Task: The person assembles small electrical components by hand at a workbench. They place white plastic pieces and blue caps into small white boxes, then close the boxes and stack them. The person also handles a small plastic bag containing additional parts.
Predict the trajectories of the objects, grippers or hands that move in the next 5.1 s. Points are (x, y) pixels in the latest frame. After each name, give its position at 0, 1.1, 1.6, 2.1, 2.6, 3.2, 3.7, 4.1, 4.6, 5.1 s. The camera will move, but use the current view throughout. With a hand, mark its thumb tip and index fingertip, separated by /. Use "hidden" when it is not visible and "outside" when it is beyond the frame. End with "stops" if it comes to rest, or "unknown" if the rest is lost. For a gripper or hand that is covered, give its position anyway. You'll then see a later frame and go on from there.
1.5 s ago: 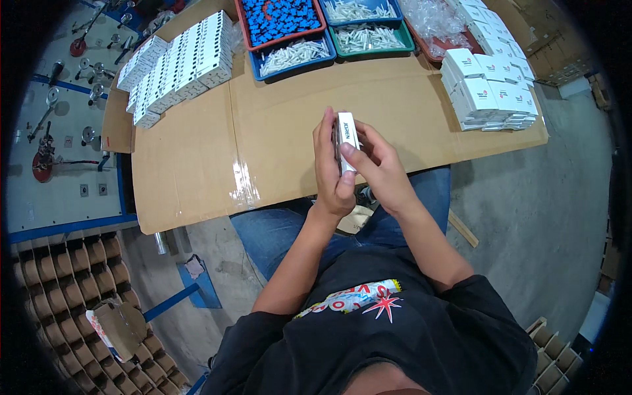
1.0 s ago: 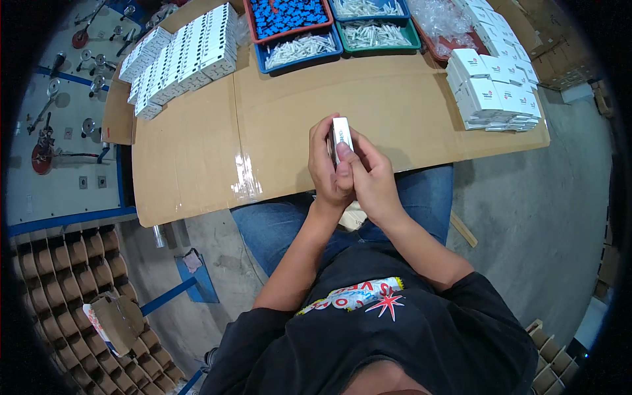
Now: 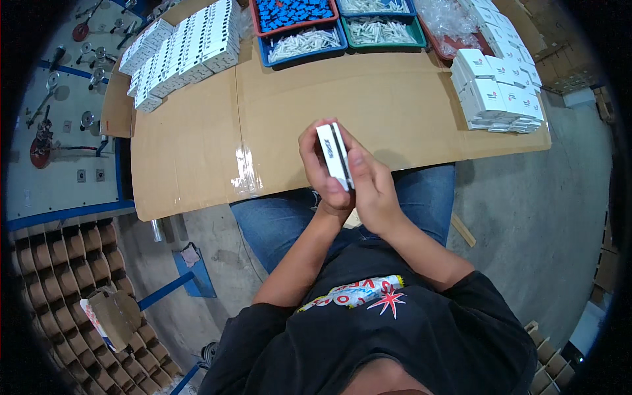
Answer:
white square box base with parts inside: (332, 157) (334, 140) (340, 136) (333, 137) (336, 136) (338, 140) (322, 157) (321, 177) (310, 182) (302, 151)
flat white square lid: (343, 155) (334, 135) (346, 132) (343, 133) (345, 130) (346, 137) (330, 154) (332, 170) (320, 175) (308, 148)
left hand: (331, 174)/(316, 121) (295, 122)/(338, 114) (317, 123)/(345, 120) (324, 127)/(346, 123) (339, 128)/(328, 108) (357, 161)/(319, 105) (321, 190)/(314, 127) (322, 217)/(311, 137) (310, 205)/(295, 143) (246, 150)/(291, 113)
right hand: (354, 152)/(338, 128) (349, 165)/(343, 127) (343, 159)/(346, 118) (345, 154)/(344, 114) (360, 149)/(344, 112) (342, 148)/(336, 119) (321, 158)/(318, 135) (330, 169)/(322, 139) (330, 181)/(319, 140) (323, 177)/(320, 142)

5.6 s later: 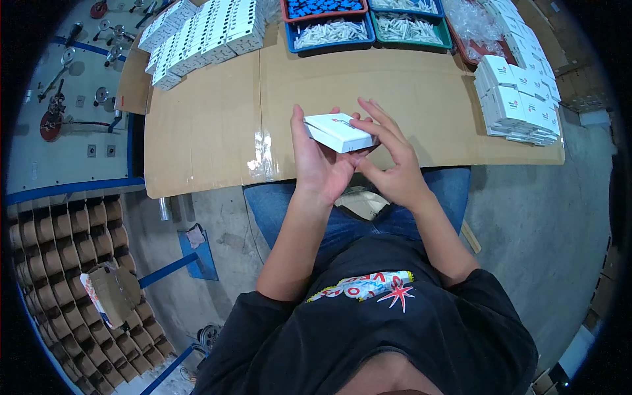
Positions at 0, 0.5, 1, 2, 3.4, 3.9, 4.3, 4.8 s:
white square box base with parts inside: (340, 135) (348, 130) (364, 129) (354, 127) (348, 135) (357, 138) (340, 142) (338, 158)
flat white square lid: (340, 126) (352, 123) (367, 124) (359, 121) (356, 131) (365, 137) (348, 141) (347, 156)
left hand: (290, 109)/(341, 109) (321, 114)/(343, 109) (332, 117)/(361, 121) (335, 117)/(358, 115) (335, 117)/(357, 114) (377, 169)/(340, 103) (344, 176)/(328, 112) (342, 182)/(326, 124)
right hand: (356, 156)/(356, 124) (365, 153)/(364, 124) (366, 146)/(371, 120) (366, 150)/(367, 122) (360, 154)/(357, 114) (358, 139)/(357, 110) (338, 144)/(339, 115) (349, 152)/(340, 127)

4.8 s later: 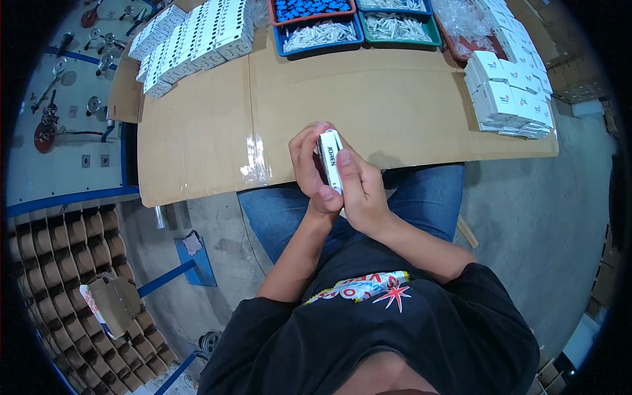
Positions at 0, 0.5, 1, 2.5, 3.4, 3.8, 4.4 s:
white square box base with parts inside: (330, 161) (353, 138) (363, 139) (344, 137) (336, 135) (333, 133) (330, 133)
flat white square lid: (339, 158) (363, 133) (371, 134) (352, 132) (340, 131) stops
left hand: (335, 185)/(317, 127) (377, 176)/(324, 110) (371, 156)/(344, 100) (311, 131)/(344, 111) (307, 116)/(347, 112) (314, 118)/(342, 114) (316, 119)/(339, 115)
right hand: (341, 155)/(331, 129) (373, 153)/(355, 111) (369, 146)/(371, 104) (360, 144)/(349, 112) (355, 154)/(350, 125) (354, 152)/(348, 124) (350, 148)/(347, 123)

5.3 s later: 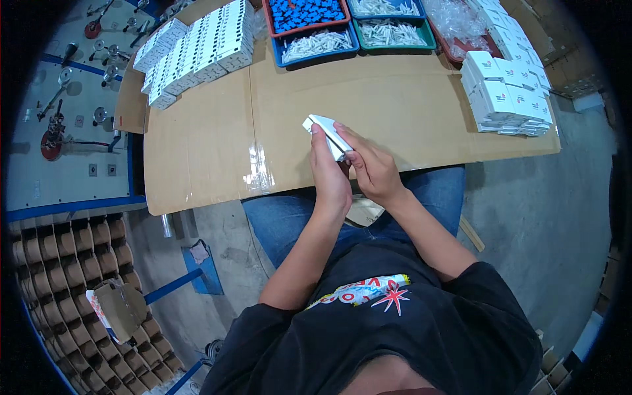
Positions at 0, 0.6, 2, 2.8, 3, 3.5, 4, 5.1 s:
white square box base with parts inside: (326, 139) (327, 139) (334, 144) (342, 137) (347, 138) (339, 144) (333, 148) (323, 139)
flat white square lid: (333, 133) (333, 135) (342, 142) (352, 134) (356, 137) (347, 143) (343, 144) (392, 119)
left hand: (310, 128)/(330, 123) (311, 129)/(330, 121) (348, 180)/(320, 111) (355, 157)/(319, 108) (372, 165)/(328, 109) (352, 186)/(324, 115) (328, 171)/(322, 123) (344, 150)/(308, 123)
right hand: (348, 152)/(341, 129) (354, 149)/(342, 130) (328, 146)/(326, 126) (353, 144)/(349, 108) (362, 155)/(349, 116) (332, 151)/(337, 124) (336, 149)/(331, 125) (400, 118)/(405, 106)

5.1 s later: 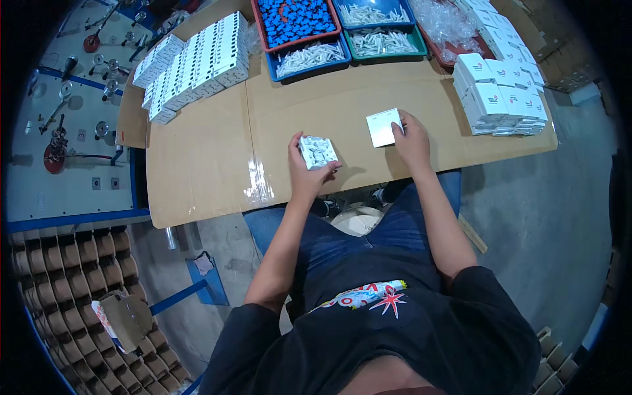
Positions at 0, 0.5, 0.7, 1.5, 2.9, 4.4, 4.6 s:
white square box base with parts inside: (318, 152) (329, 140) (333, 131) stops
small clear plastic bag: hidden hidden hidden hidden (462, 6) (361, 122) (345, 125)
left hand: (339, 161)/(303, 136) (337, 158)/(308, 132) (340, 150)/(309, 124) (345, 155)/(301, 127) (337, 150)/(296, 126) (345, 129)/(349, 129) (345, 130)/(346, 130)
right hand: (394, 127)/(398, 114) (387, 136)/(394, 122) (390, 134)/(398, 120) (462, 42)/(462, 41) (470, 8)/(464, 5) (382, 120)/(378, 122) (386, 117)/(386, 112)

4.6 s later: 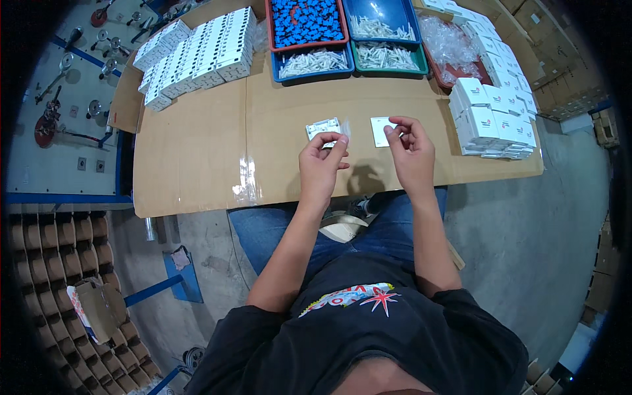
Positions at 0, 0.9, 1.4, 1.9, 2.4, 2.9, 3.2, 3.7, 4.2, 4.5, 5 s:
small clear plastic bag: (345, 132) (347, 141) (346, 145) (340, 149) (327, 146) (324, 148) (325, 150) (333, 157) (337, 158) (329, 163) (333, 171)
left hand: (344, 138)/(345, 138) (351, 146)/(350, 144) (342, 143)/(350, 148) (331, 143)/(334, 139) (319, 142)/(319, 141) (319, 147)/(313, 144) (322, 152)/(311, 144) (339, 171)/(332, 135) (339, 161)/(333, 148) (336, 164)/(328, 153) (342, 171)/(332, 162)
right hand: (385, 130)/(385, 125) (359, 147)/(356, 145) (363, 148)/(363, 141) (349, 151)/(351, 147) (348, 153)/(345, 145) (346, 158)/(338, 154) (343, 155)/(335, 154) (346, 161)/(345, 158) (353, 149)/(347, 147) (387, 94)/(383, 91) (385, 34)/(381, 33)

